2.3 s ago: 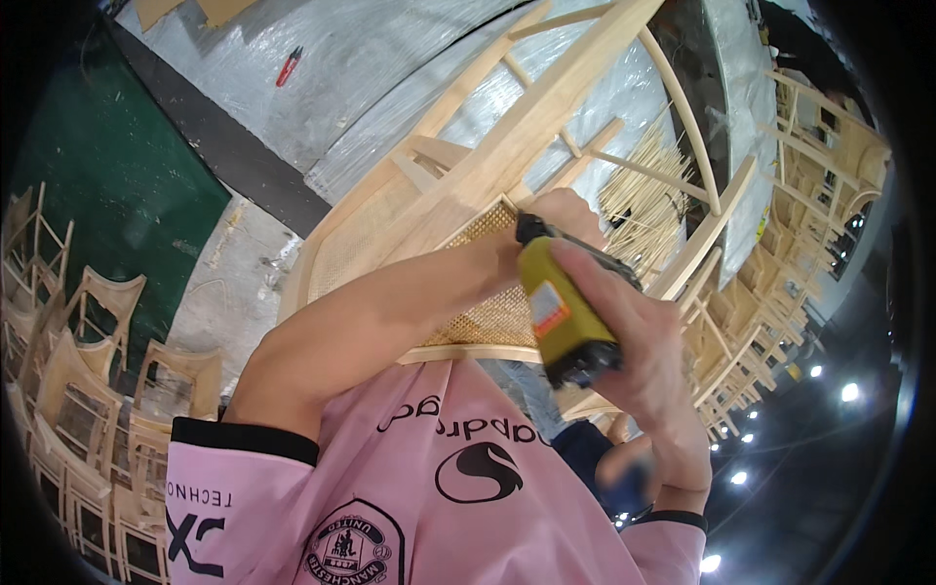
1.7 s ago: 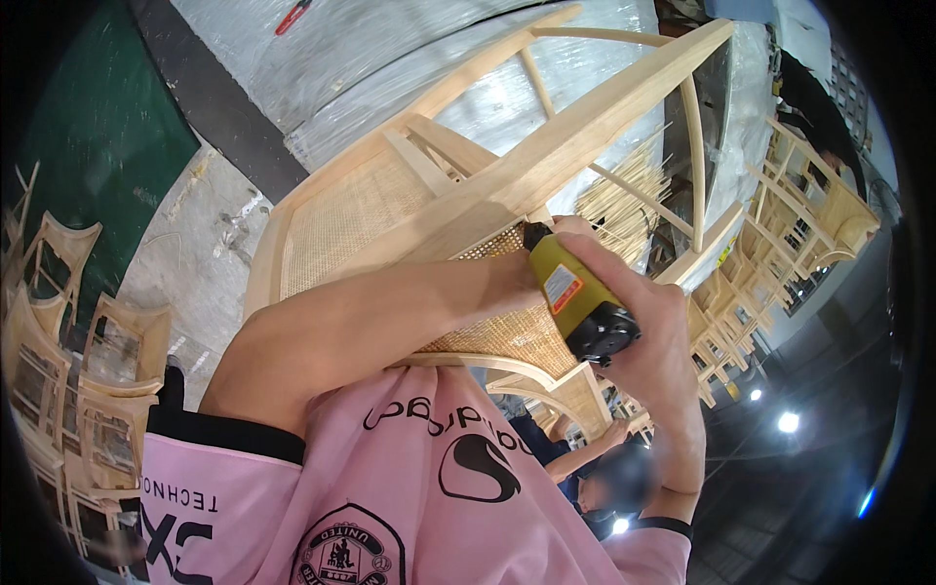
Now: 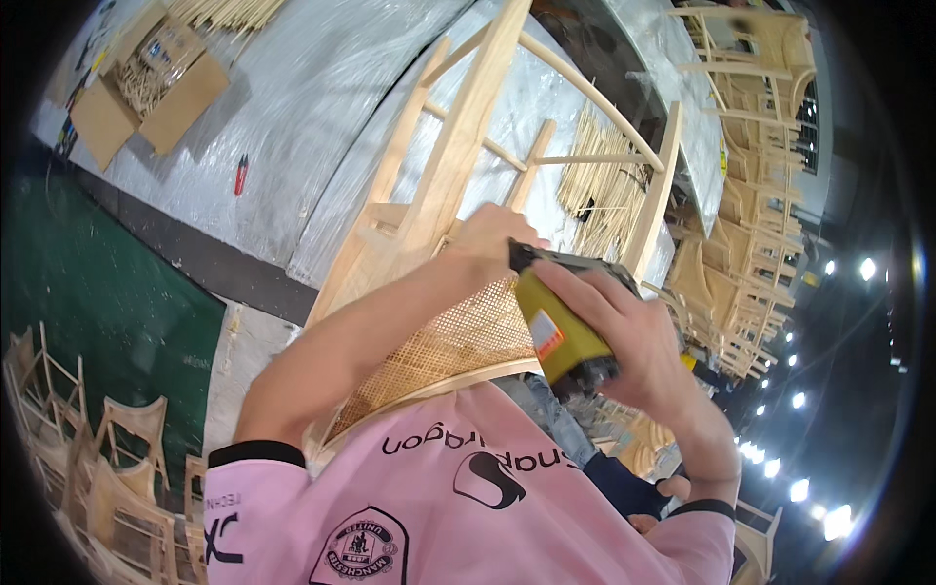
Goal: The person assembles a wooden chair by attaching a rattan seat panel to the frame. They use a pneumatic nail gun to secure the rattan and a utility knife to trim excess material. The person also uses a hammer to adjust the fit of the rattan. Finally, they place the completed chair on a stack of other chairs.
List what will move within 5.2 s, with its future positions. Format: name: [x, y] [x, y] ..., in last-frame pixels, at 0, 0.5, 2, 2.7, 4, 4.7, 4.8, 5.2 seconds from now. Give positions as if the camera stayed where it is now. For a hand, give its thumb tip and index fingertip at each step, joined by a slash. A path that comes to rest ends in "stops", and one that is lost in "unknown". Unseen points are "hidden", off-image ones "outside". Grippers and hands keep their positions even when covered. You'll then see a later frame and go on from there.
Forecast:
wooden chair with rattan panels: [490, 234] [522, 260] [527, 261] [537, 268] [538, 264] [539, 256] stops
olive-yellow pneumatic nail gun: [565, 322] [508, 339] [543, 352] [560, 360] [567, 371] [576, 362] [576, 362] [577, 351]
left hand: [535, 259]/[523, 263] [475, 258]/[502, 243] [519, 280]/[520, 258] [531, 288]/[537, 263] [565, 304]/[563, 284] [582, 316]/[585, 298] stops
right hand: [561, 353]/[535, 265] [505, 372]/[506, 296] [539, 370]/[558, 305] [564, 377]/[587, 321] [575, 397]/[608, 343] [587, 390]/[617, 340] [587, 389]/[617, 340] [592, 381]/[616, 338]

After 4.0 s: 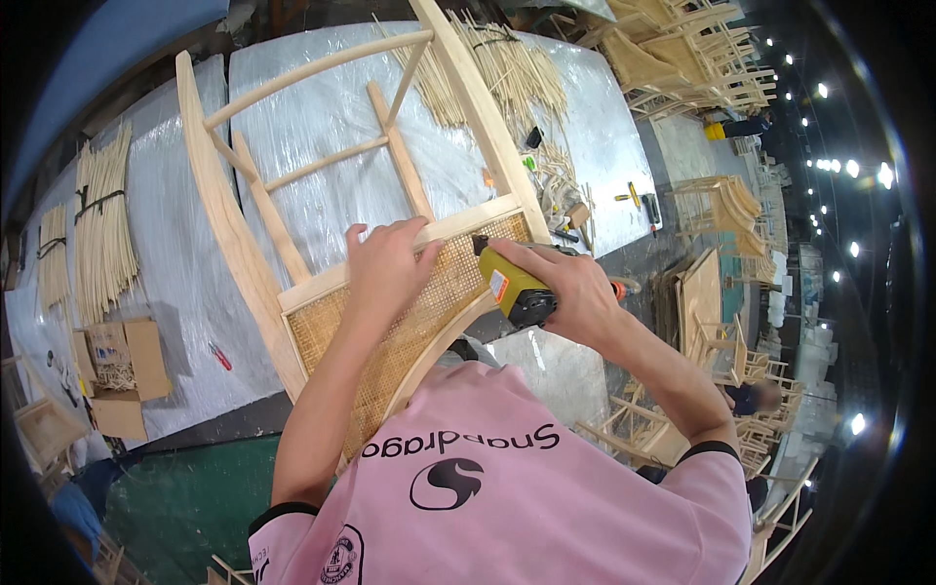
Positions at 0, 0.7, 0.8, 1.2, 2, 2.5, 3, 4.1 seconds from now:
wooden chair with rattan panels: [380, 241] [377, 233] [378, 234] [368, 238] [409, 199] [424, 198] [416, 191] [399, 222]
olive-yellow pneumatic nail gun: [519, 284] [526, 265] [526, 266] [515, 257] [533, 318] [501, 254] [505, 267] [505, 267]
yellow utility knife: hidden hidden hidden hidden [484, 216] [484, 216] [490, 212] [664, 237]
left hand: [439, 244]/[426, 227] [474, 231]/[465, 211] [474, 232]/[465, 212] [472, 231]/[464, 214] [473, 221]/[450, 209] [429, 200]/[407, 210] [398, 170]/[399, 203] [482, 185]/[461, 203]
right hand: [529, 312]/[498, 243] [543, 292]/[514, 226] [542, 291]/[513, 226] [536, 281]/[511, 226] [542, 331]/[550, 304] [500, 265]/[503, 259] [471, 227]/[470, 219] [654, 245]/[654, 242]

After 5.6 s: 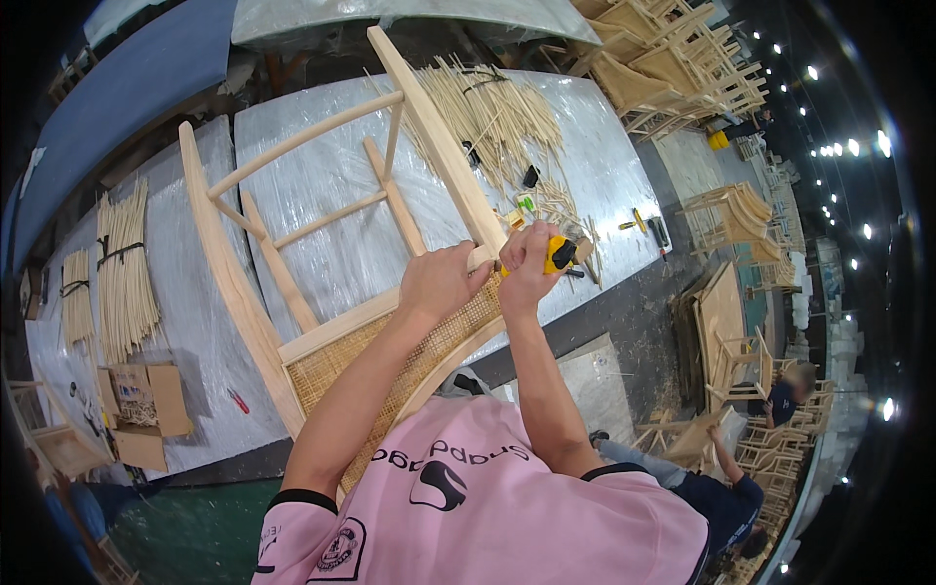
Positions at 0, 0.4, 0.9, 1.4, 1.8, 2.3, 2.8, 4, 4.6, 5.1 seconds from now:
wooden chair with rattan panels: [366, 285] [367, 284] [367, 287] [359, 285] [358, 281] [358, 261] [364, 267] [360, 278] [369, 267] [424, 275]
yellow utility knife: [544, 254] [545, 237] [532, 197] [552, 182] [597, 292] [607, 276] [557, 280] [539, 218] [576, 168] [567, 246]
left hand: [487, 268]/[469, 253] [487, 267]/[469, 253] [486, 266]/[468, 255] [481, 261]/[463, 251] [479, 264]/[465, 255] [472, 260]/[456, 248] [480, 267]/[459, 249] [484, 268]/[465, 254] [486, 257]/[471, 248] [460, 250]/[453, 249]
right hand: [535, 223]/[535, 245] [540, 204]/[537, 227] [522, 169]/[525, 190] [542, 170]/[545, 187] [582, 275]/[579, 292] [582, 251]/[579, 271] [562, 256]/[544, 272] [531, 185]/[529, 208] [569, 161]/[561, 182] [499, 455]/[504, 453]

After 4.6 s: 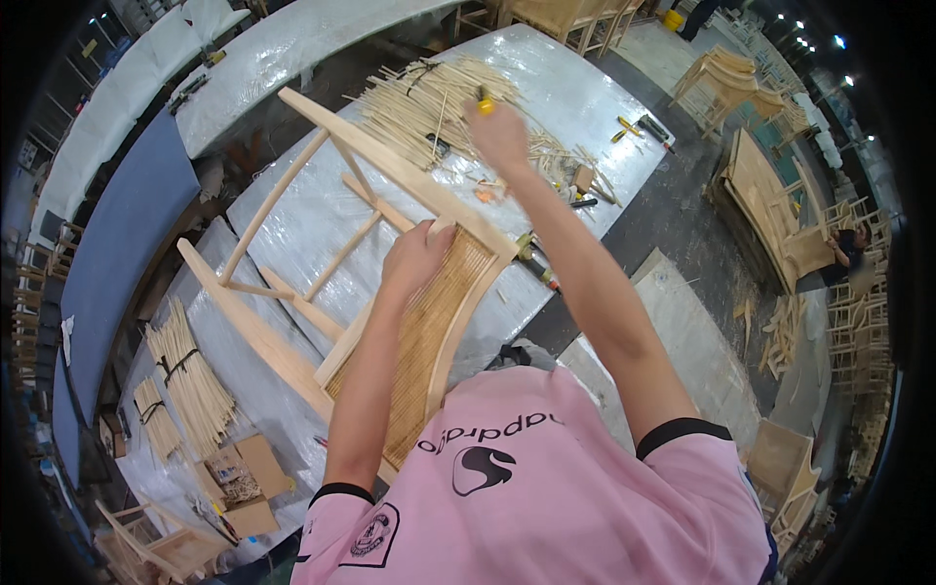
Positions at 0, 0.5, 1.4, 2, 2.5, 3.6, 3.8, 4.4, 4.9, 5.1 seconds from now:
wooden chair with rattan panels: [358, 285] [413, 270] [389, 251] [370, 270] [380, 262] [386, 308] [385, 307] [380, 307] [381, 304] [384, 298]
yellow utility knife: [486, 107] [533, 171] [581, 249] [502, 214] stops
short rattan strip: hidden hidden hidden [530, 159] [521, 150] [478, 247] stops
left hand: [449, 227]/[439, 226] [431, 233]/[430, 234] [374, 231]/[387, 249] [330, 281]/[345, 297] [365, 276]/[361, 285] [504, 282]/[491, 271] stops
right hand: [473, 105]/[483, 126] [584, 404]/[590, 401] [578, 259]/[576, 255] [533, 164]/[532, 164] [516, 150]/[516, 150] [471, 239]/[461, 221] [474, 236]/[465, 219] [467, 233]/[459, 220] [471, 239]/[457, 223] [471, 241]/[454, 216]

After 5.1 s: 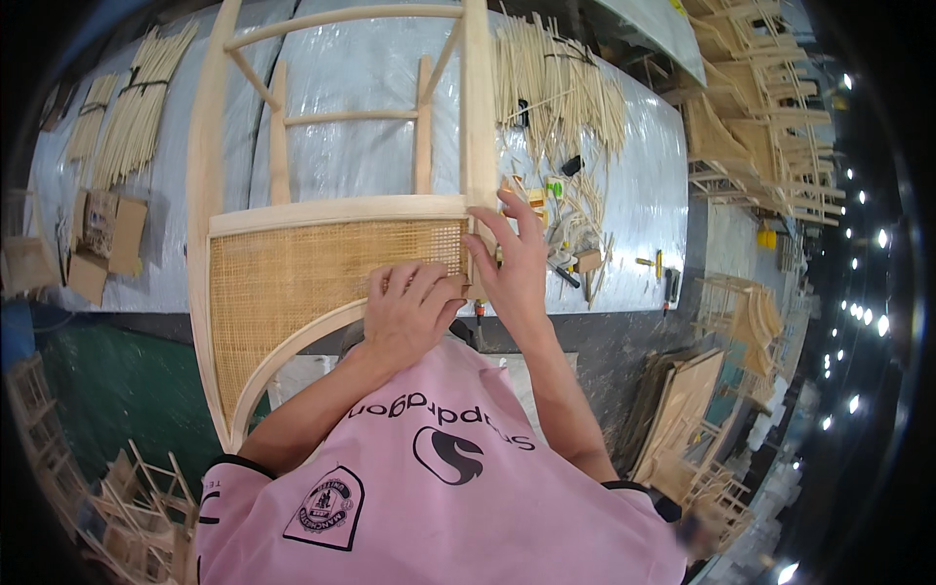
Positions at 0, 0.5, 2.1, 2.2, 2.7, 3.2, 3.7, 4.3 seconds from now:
wooden chair with rattan panels: [344, 205] [355, 188] [335, 209] [336, 208] [337, 213] [335, 210] stops
black-handled hammer: [551, 259] [551, 259] [683, 292] [626, 251] [687, 424] [756, 450] [767, 367] [524, 303]
left hand: [453, 305]/[458, 280] [442, 299]/[454, 266] [464, 303]/[478, 264] [465, 303]/[479, 264] [441, 304]/[431, 228] [439, 307]/[430, 235] [439, 306]/[438, 239] [435, 307]/[441, 251]
right hand: [470, 240]/[483, 205] [495, 237]/[503, 217] [614, 262]/[604, 259] [575, 256]/[575, 255] [652, 398]/[635, 372] [758, 462]/[719, 410] [720, 363]/[673, 333] [522, 315]/[529, 322]

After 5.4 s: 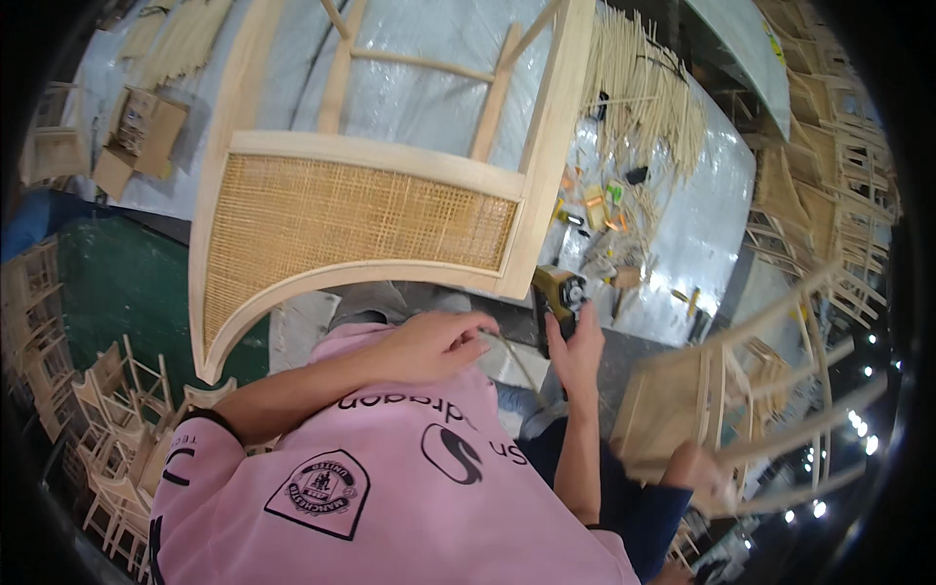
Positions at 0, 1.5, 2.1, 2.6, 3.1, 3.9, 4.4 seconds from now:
wooden chair with rattan panels: [380, 161] [372, 179] [371, 178] [375, 163] stops
olive-yellow pneumatic nail gun: [559, 298] [512, 314] [489, 290] [480, 248] [477, 230] [507, 246] [520, 242]
left hand: [486, 356]/[496, 325] [519, 314]/[524, 318] [520, 316]/[527, 323] [521, 327]/[541, 244] [516, 322]/[542, 251] [519, 329]/[548, 265] [522, 325]/[548, 264]
right hand: [555, 315]/[581, 293] [530, 370]/[583, 316] [532, 344]/[542, 265] [536, 310]/[541, 217] [540, 294]/[540, 207] [554, 304]/[557, 216] [569, 302]/[560, 210]

